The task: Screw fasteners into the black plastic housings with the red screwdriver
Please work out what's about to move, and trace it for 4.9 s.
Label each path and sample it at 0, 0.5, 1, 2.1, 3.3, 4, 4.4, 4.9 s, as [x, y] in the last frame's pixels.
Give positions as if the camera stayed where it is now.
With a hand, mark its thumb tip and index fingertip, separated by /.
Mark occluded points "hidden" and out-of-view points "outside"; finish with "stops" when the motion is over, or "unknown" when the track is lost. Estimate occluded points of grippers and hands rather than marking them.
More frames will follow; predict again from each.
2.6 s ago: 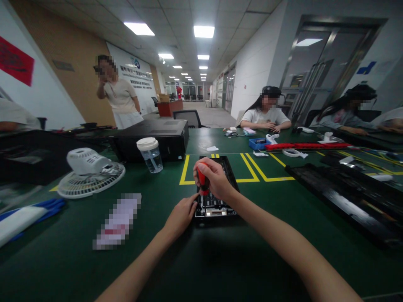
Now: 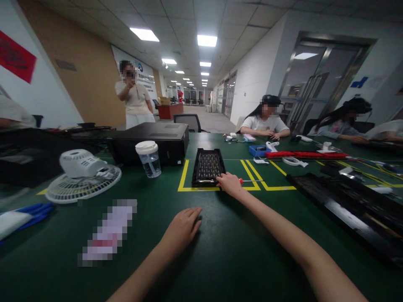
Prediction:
red and black screwdriver: [240, 181] [230, 166] hidden [354, 231] [239, 240] [219, 225] [266, 225] [282, 230]
black plastic housing with lattice grille: [208, 168] [205, 155] hidden [208, 153] stops
glossy black plastic housing: [334, 208] [334, 208] [334, 208] [335, 206] [256, 223] [235, 230] [224, 231] [227, 217]
left hand: [200, 222]/[203, 210] [203, 229]/[206, 216] [202, 228]/[206, 216] [203, 230]/[206, 217] [213, 236]/[212, 224] [194, 231]/[197, 226] [185, 210]/[188, 207] [187, 201]/[187, 193]
right hand: [218, 185]/[219, 182] [212, 169]/[213, 165] unknown

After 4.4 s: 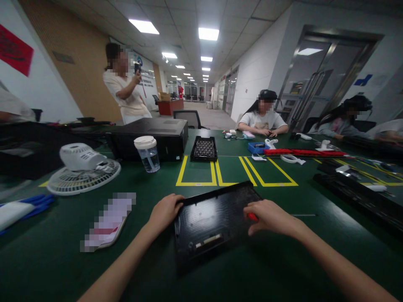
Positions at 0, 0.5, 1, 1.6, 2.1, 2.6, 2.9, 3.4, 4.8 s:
red and black screwdriver: [258, 217] [274, 222] [266, 214] [244, 199] [250, 182] [247, 186] [236, 188] stops
glossy black plastic housing: [217, 222] [222, 209] [220, 199] stops
left hand: [182, 203]/[185, 200] [184, 194]/[184, 187] [187, 196]/[187, 186] [206, 210]/[207, 208] [205, 209]/[204, 211] [205, 210]/[204, 211] [205, 210]/[206, 211] [205, 211]/[203, 211] [207, 209]/[207, 211]
right hand: [250, 233]/[249, 221] [249, 226]/[250, 226] [241, 216]/[243, 216] [236, 207]/[238, 201] [240, 171]/[244, 176] [242, 169]/[245, 176] [244, 167]/[243, 173] stops

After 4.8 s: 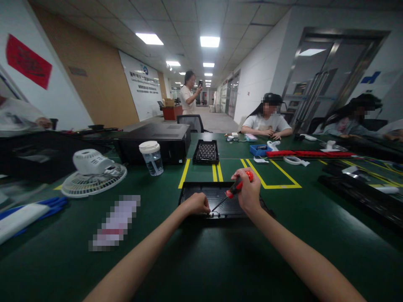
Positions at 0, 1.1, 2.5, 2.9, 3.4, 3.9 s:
red and black screwdriver: [233, 190] [240, 187] [240, 192] [238, 195] [239, 188] [224, 184]
small screw: hidden [205, 207] [211, 213] [211, 213] [214, 208] [209, 210]
left hand: [207, 211]/[207, 213] [204, 208]/[205, 205] [210, 215]/[208, 213] [210, 216]/[209, 214] [192, 212]/[196, 207] [179, 203]/[179, 198]
right hand: [240, 171]/[239, 175] [257, 164]/[256, 170] [258, 168]/[257, 175] [256, 171]/[255, 178] [255, 164]/[254, 170] [228, 160]/[228, 167]

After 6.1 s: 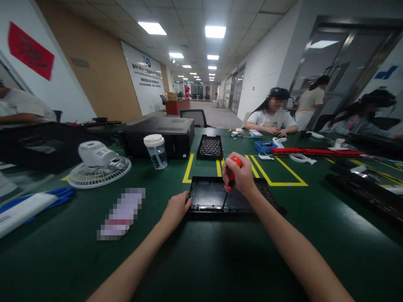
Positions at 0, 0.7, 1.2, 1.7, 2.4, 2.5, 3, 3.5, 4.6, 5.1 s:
right hand: [226, 160]/[229, 167] [226, 160]/[229, 167] [227, 162]/[227, 169] [237, 164]/[230, 169] [229, 164]/[231, 170] [227, 164]/[232, 170] [225, 161]/[233, 167] [224, 159]/[233, 166] [235, 160]/[223, 166] [237, 160]/[224, 161]

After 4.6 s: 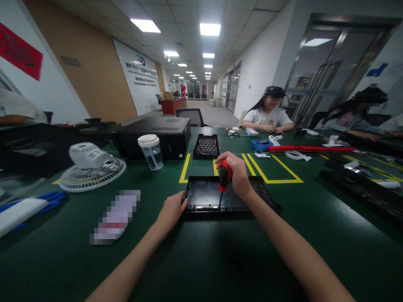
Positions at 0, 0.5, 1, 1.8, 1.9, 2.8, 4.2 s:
right hand: [229, 159]/[218, 165] [231, 159]/[218, 160] [230, 160]/[222, 164] [224, 160]/[220, 164] [224, 160]/[220, 165] [218, 162]/[224, 165] [218, 157]/[231, 167]

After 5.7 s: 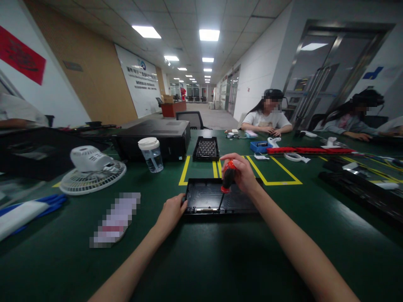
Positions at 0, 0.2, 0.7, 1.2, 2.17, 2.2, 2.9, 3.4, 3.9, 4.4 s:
right hand: [233, 162]/[222, 161] [234, 161]/[220, 165] [232, 159]/[216, 163] [230, 162]/[222, 169] [227, 162]/[220, 171] [226, 162]/[220, 171] [225, 162]/[219, 168] [223, 161]/[219, 168] [220, 161]/[215, 166] [220, 158]/[216, 164]

